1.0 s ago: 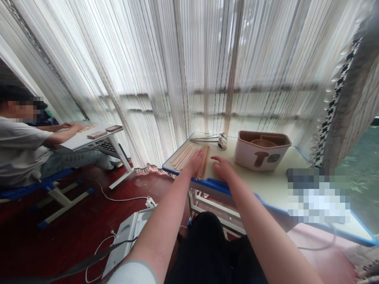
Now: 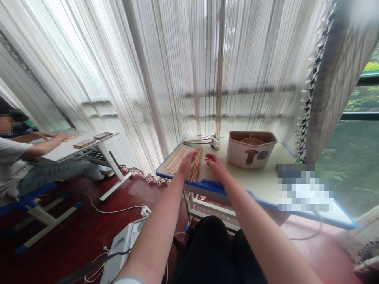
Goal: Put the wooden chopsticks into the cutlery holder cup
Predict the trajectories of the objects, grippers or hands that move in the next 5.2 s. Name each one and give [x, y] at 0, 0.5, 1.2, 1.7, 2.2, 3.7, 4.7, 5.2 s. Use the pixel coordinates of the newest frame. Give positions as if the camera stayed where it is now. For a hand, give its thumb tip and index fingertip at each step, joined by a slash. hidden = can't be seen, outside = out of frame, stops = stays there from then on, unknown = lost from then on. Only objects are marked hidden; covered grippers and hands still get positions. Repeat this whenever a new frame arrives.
brown wooden chopstick: hidden hidden hidden [200, 166] [203, 165] [206, 167] [202, 165] [203, 151]
left hand: [191, 152]/[198, 152] [192, 153]/[199, 154] [191, 153]/[198, 154] [190, 152]/[198, 154] [189, 152]/[198, 154] [190, 149]/[191, 148] [201, 148]/[201, 148] [203, 138]/[204, 139]
right hand: [207, 160]/[205, 154] [208, 162]/[204, 155] [208, 164]/[202, 160] [207, 166]/[202, 160] [206, 165]/[203, 162] [207, 164]/[207, 170] [204, 164]/[204, 170] [205, 156]/[204, 160]

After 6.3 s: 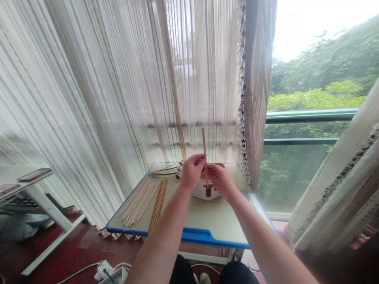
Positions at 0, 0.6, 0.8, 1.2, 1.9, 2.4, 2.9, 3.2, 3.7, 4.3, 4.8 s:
brown wooden chopstick: [205, 156] [210, 143] [210, 145] [209, 143] [207, 153] [208, 157] [207, 161] stops
left hand: [206, 158]/[206, 155] [211, 141]/[212, 138] [211, 143]/[211, 141] [209, 142]/[210, 140] [208, 153]/[208, 151] [208, 150]/[208, 149] [208, 150]/[208, 149] [206, 148]/[206, 148] [192, 153]/[192, 150] [146, 193]/[147, 189] [149, 204]/[152, 199]
right hand: [208, 169]/[204, 168] [211, 149]/[208, 150] [211, 151]/[208, 152] [210, 151]/[207, 152] [209, 159]/[207, 159] [208, 161]/[207, 162] [208, 160]/[206, 160] [209, 160]/[207, 161] [208, 161]/[207, 161] [162, 203]/[159, 200] [159, 215]/[159, 213]

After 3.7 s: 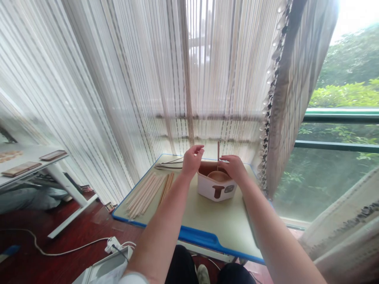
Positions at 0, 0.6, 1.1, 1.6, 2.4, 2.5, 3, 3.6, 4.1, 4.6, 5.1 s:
brown wooden chopstick: hidden hidden [164, 205] [172, 201] [159, 199] [157, 201] [158, 201] [166, 192] [223, 161] [226, 138] [222, 148]
left hand: [203, 150]/[204, 147] [150, 189]/[152, 184] [154, 199]/[157, 194] [155, 202]/[158, 196] [154, 200]/[158, 197] [155, 200]/[158, 197] [156, 200]/[159, 198] [165, 189]/[167, 186] [224, 163]/[225, 160] [229, 139]/[228, 137] [224, 139]/[224, 138]
right hand: [220, 161]/[219, 160] [166, 201]/[164, 197] [163, 213]/[163, 209] [168, 212]/[172, 208] [169, 216]/[168, 214] [168, 217]/[167, 216] [165, 218]/[165, 219] [171, 208]/[171, 207] [225, 174]/[222, 173] [228, 150]/[225, 150] [224, 156]/[221, 157]

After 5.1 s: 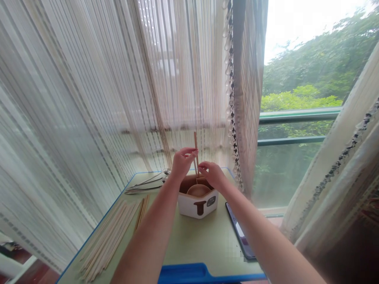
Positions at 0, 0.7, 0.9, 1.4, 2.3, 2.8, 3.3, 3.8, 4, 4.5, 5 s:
brown wooden chopstick: [197, 159] [197, 165] [198, 167] [197, 171] stops
brown wooden chopstick: hidden hidden hidden hidden hidden [128, 250] [139, 244] [145, 233] [145, 233] [150, 233] [163, 233]
left hand: [197, 151]/[197, 150] [199, 157]/[196, 149] [199, 160]/[194, 150] [197, 161]/[197, 158] [126, 228]/[127, 219] [125, 253]/[132, 242] [122, 259]/[130, 244] [128, 268]/[134, 250] [132, 273]/[135, 250] [135, 273]/[139, 250] [134, 262]/[139, 245]
right hand: [200, 168]/[197, 169] [200, 173]/[198, 172] [200, 174]/[198, 174] [199, 174]/[197, 175] [145, 246]/[142, 240] [133, 273]/[128, 272] [143, 261]/[143, 256] [153, 249]/[155, 242] [154, 251]/[155, 246] [160, 246]/[159, 242] [182, 241]/[178, 246]

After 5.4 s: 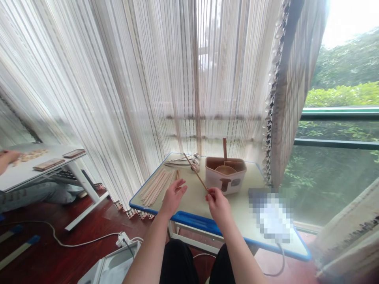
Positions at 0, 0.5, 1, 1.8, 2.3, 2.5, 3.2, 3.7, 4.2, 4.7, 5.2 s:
brown wooden chopstick: [198, 177] [193, 175] [202, 176] [203, 177] [215, 174] [219, 174] [231, 149] [226, 131] [225, 137] [224, 143] [226, 148]
left hand: [186, 186]/[185, 179] [194, 174]/[193, 171] [203, 175]/[202, 172] [204, 178]/[204, 173] [218, 178]/[218, 173] [220, 173]/[221, 168] [237, 141]/[235, 137] [228, 126]/[227, 125] [227, 129]/[226, 128] [225, 130]/[225, 126] [228, 135]/[228, 133]
right hand: [210, 195]/[208, 192] [203, 196]/[200, 198] [209, 195]/[205, 198] [209, 197]/[205, 199] [220, 195]/[217, 193] [226, 198]/[223, 196] [236, 169]/[232, 170] [232, 148]/[228, 149] [229, 148]/[225, 149] [230, 156]/[228, 155] [229, 156]/[227, 156]

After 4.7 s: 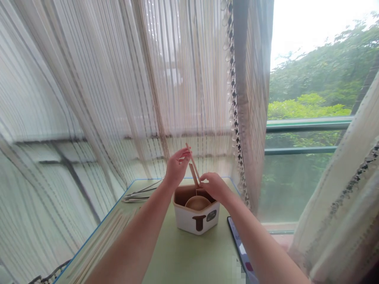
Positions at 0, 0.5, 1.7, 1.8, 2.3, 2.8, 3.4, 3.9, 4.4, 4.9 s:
brown wooden chopstick: [195, 168] [197, 174] [201, 181] stops
brown wooden chopstick: hidden hidden hidden hidden hidden [127, 259] [138, 254] [153, 251] [147, 247] [149, 235]
left hand: [192, 155]/[192, 150] [196, 162]/[196, 158] [199, 170]/[200, 168] [199, 171]/[201, 169] [162, 194]/[165, 188] [122, 244]/[125, 235] [124, 247]/[128, 238] [128, 246]/[131, 238] [128, 246]/[132, 240] [128, 244]/[131, 237]
right hand: [203, 183]/[200, 183] [201, 184]/[200, 185] [200, 183]/[199, 188] [200, 183]/[199, 187] [195, 186]/[196, 175] [142, 260]/[136, 250] [136, 274]/[133, 261] [156, 251]/[161, 246] [155, 257]/[156, 254] [159, 247]/[159, 248]

